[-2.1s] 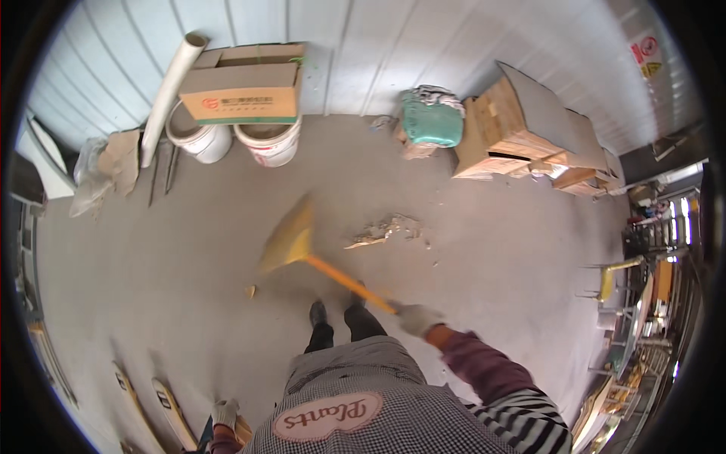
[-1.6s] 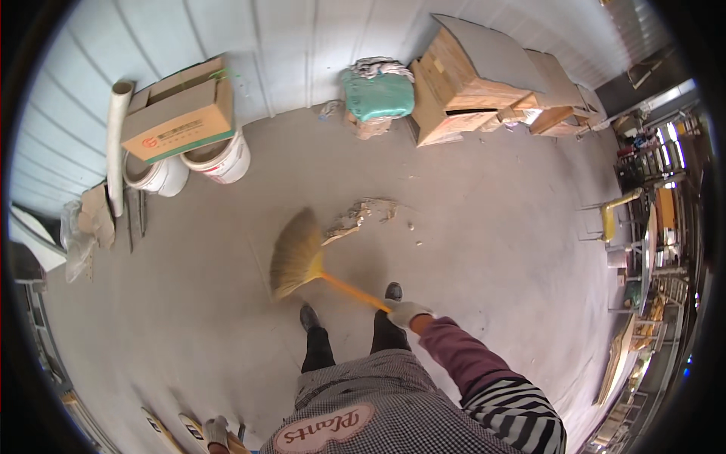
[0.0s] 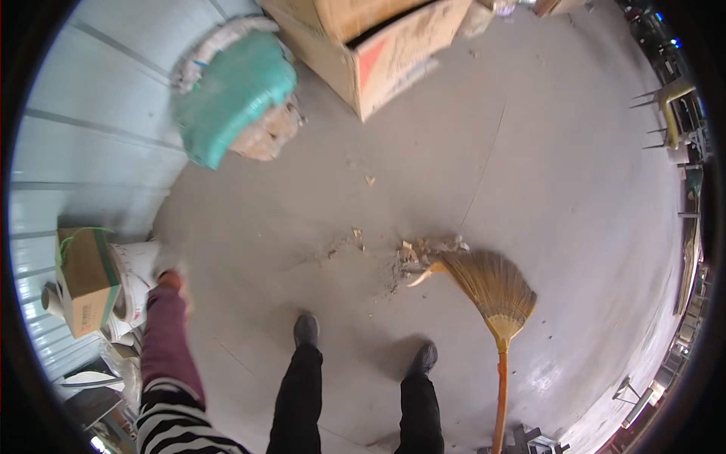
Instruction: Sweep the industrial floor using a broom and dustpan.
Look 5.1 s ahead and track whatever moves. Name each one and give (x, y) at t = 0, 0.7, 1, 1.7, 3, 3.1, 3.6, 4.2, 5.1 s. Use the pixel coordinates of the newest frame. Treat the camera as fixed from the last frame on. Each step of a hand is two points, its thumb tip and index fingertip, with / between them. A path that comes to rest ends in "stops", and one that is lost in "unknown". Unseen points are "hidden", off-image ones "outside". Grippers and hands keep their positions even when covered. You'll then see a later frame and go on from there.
straw broom with orange handle: (500, 329) (327, 243) (329, 359) (525, 313) (551, 337) (588, 335) (665, 319) (623, 81) (615, 17)
left hand: (192, 274)/(186, 266) (199, 443)/(200, 443) outside outside unknown
right hand: outside (442, 336)/(441, 310) (472, 444)/(467, 418) (576, 383)/(575, 365) (575, 373)/(574, 364) (597, 371)/(598, 362) (661, 369)/(659, 366) (663, 149)/(651, 140) (654, 60)/(647, 59)

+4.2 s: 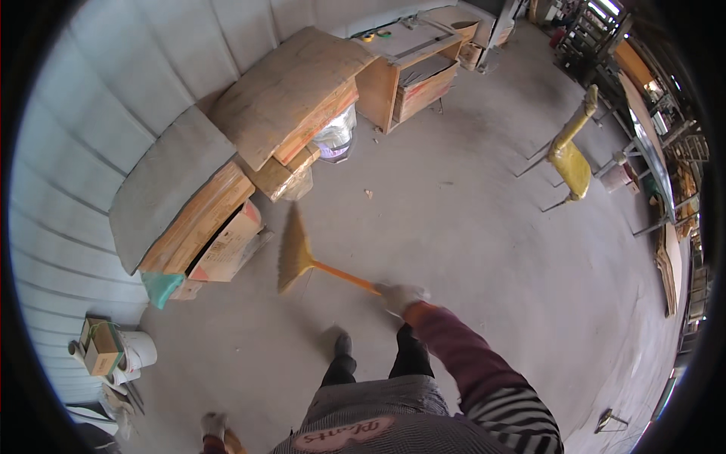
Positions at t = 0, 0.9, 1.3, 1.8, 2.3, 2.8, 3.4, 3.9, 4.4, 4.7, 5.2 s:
straw broom with orange handle: (311, 262) (396, 141) (411, 132) (469, 115) (517, 77) (502, 64) (498, 67) (492, 65) (489, 87) (491, 92) (463, 109)
brown paper scraps: (233, 443) hidden hidden hidden hidden hidden hidden hidden hidden (480, 217) (455, 252)
left hand: (224, 418)/(224, 422) (283, 367)/(282, 377) (294, 334)/(293, 336) (353, 282)/(346, 290) (378, 247)/(373, 256) (475, 173)/(465, 182) (481, 163)/(476, 168) (490, 168)/(485, 171) (476, 181)/(477, 188) (454, 198)/(455, 203) (479, 303)/(473, 305)
right hand: (381, 297)/(375, 289) (457, 162)/(452, 162) (476, 156)/(468, 159) (529, 142)/(522, 144) (525, 103)/(525, 104) (514, 81)/(513, 83) (521, 83)/(518, 85) (522, 81)/(516, 84) (515, 107)/(511, 109) (533, 113)/(525, 113) (489, 139)/(484, 138)

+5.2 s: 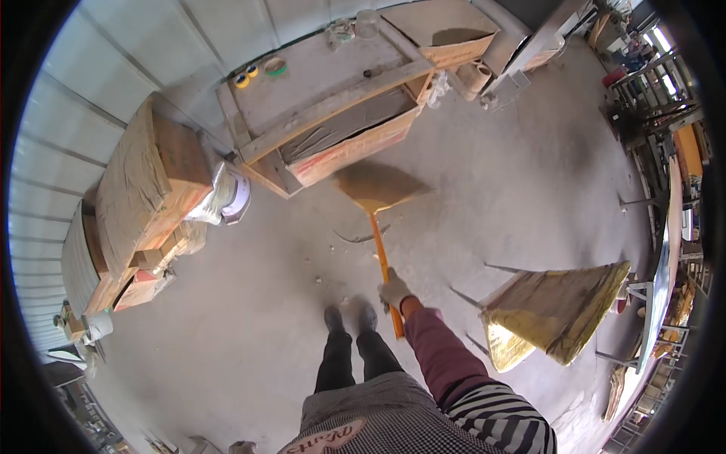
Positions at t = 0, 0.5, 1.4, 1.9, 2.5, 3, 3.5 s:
straw broom with orange handle: (372, 213) (360, 289) (242, 323) (305, 392) (370, 440) (399, 431) (457, 448)
brown paper scraps: (227, 418) (202, 422) (153, 411) (132, 380) hidden hidden hidden
left hand: (251, 445)/(250, 442) (201, 395)/(202, 398) (156, 390)/(156, 391) (139, 368)/(139, 368) (152, 334)/(151, 335) (176, 341)/(174, 335) (505, 305)/(510, 289)
right hand: (380, 285)/(384, 271) (392, 381)/(401, 361) (274, 397)/(281, 384) (300, 442)/(309, 438) outside outside outside

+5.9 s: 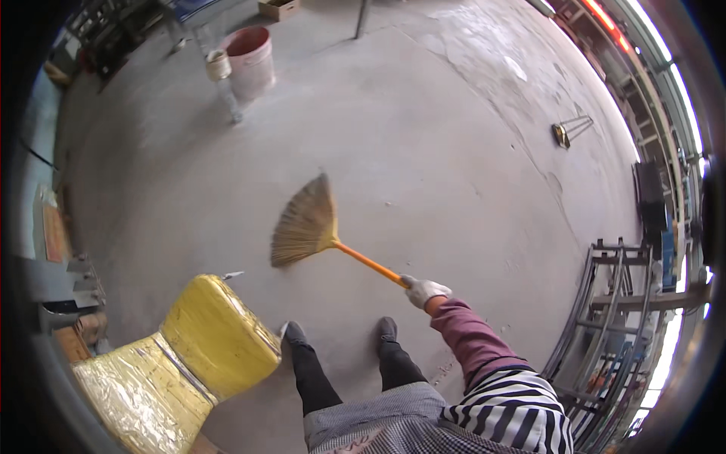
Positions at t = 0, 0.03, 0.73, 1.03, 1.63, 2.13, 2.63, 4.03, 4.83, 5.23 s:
straw broom with orange handle: (334, 242) (349, 245) (427, 322) (455, 351) (528, 402) outside (516, 380) (562, 334) (530, 337) (581, 258)
brown paper scraps: hidden hidden hidden hidden (428, 327) (521, 290) hidden hidden (561, 123) (573, 124)
left hand: (171, 452)/(170, 450) (174, 451)/(174, 449) (198, 420)/(199, 416) (167, 412)/(165, 408) (467, 299)/(459, 296) (538, 284)/(531, 282) (476, 164)/(474, 160) (576, 203)/(574, 203) (566, 138)/(564, 138) (578, 128)/(575, 126)
right hand: (404, 288)/(404, 281) (419, 295)/(419, 288) (475, 385)/(472, 373) (481, 384)/(485, 384) outside outside (514, 357)/(513, 357) (560, 314)/(560, 313) (528, 316)/(530, 318) (577, 234)/(577, 234)

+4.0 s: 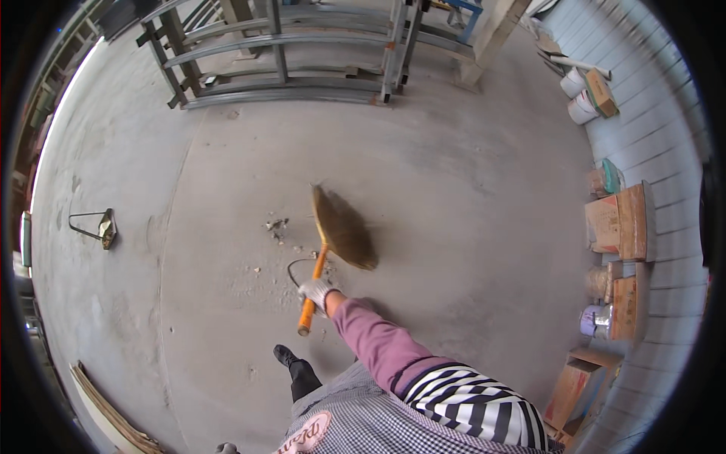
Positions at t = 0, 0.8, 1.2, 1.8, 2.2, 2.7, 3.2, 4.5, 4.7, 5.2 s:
straw broom with orange handle: (327, 244) (369, 362) (209, 276) (241, 247) (192, 206) (167, 235) (231, 335) (124, 176) (107, 187) (107, 202)
brown paper scraps: hidden (162, 424) (131, 389) (98, 335) (90, 310) (84, 282) (79, 299) (61, 279) (63, 256) (69, 243)
left hand: (228, 442)/(233, 446) (151, 395)/(153, 394) (124, 375)/(126, 380) (96, 308)/(99, 311) (88, 306)/(91, 310) (90, 259)/(92, 261) (85, 278)/(87, 279) (61, 261)/(61, 264) (63, 241)/(62, 242) (76, 228)/(77, 231)
right hand: (305, 292)/(304, 297) (347, 380)/(351, 387) (195, 310)/(196, 313) (227, 296)/(231, 295) (168, 247)/(171, 251) (147, 305)/(153, 304) (213, 347)/(211, 352) (121, 204)/(121, 205) (101, 218)/(102, 220) (101, 224)/(98, 225)

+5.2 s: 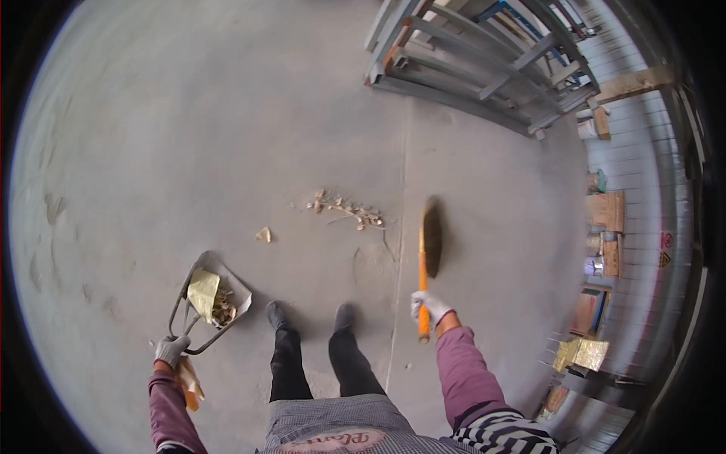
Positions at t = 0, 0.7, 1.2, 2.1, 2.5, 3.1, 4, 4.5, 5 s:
straw broom with orange handle: (425, 255) (368, 212) (270, 287) (237, 327) (220, 196) (190, 261) (244, 259) (270, 361) (279, 386)
metal long-handled dustpan: (213, 295) (220, 263) (221, 268) (212, 281) (211, 282) (235, 353) (243, 344) (242, 346) (242, 354)
brown paper scraps: (189, 384) (221, 331) (212, 343) (201, 366) (218, 387) (269, 423) (272, 408) (274, 405) (276, 414)
left hand: (183, 341)/(180, 344) (193, 279)/(195, 291) (200, 286)/(201, 300) (172, 316)/(182, 327) (176, 350)/(189, 359) (222, 400)/(239, 403) (235, 389)/(242, 388) (233, 386)/(244, 387) (238, 395)/(248, 395)
right hand: (409, 299)/(413, 304) (400, 304)/(399, 300) (354, 397)/(350, 368) (359, 430)/(352, 402) (296, 259)/(290, 229) (300, 287)/(278, 251) (316, 305)/(309, 280) (373, 408)/(361, 375) (334, 420)/(332, 413)

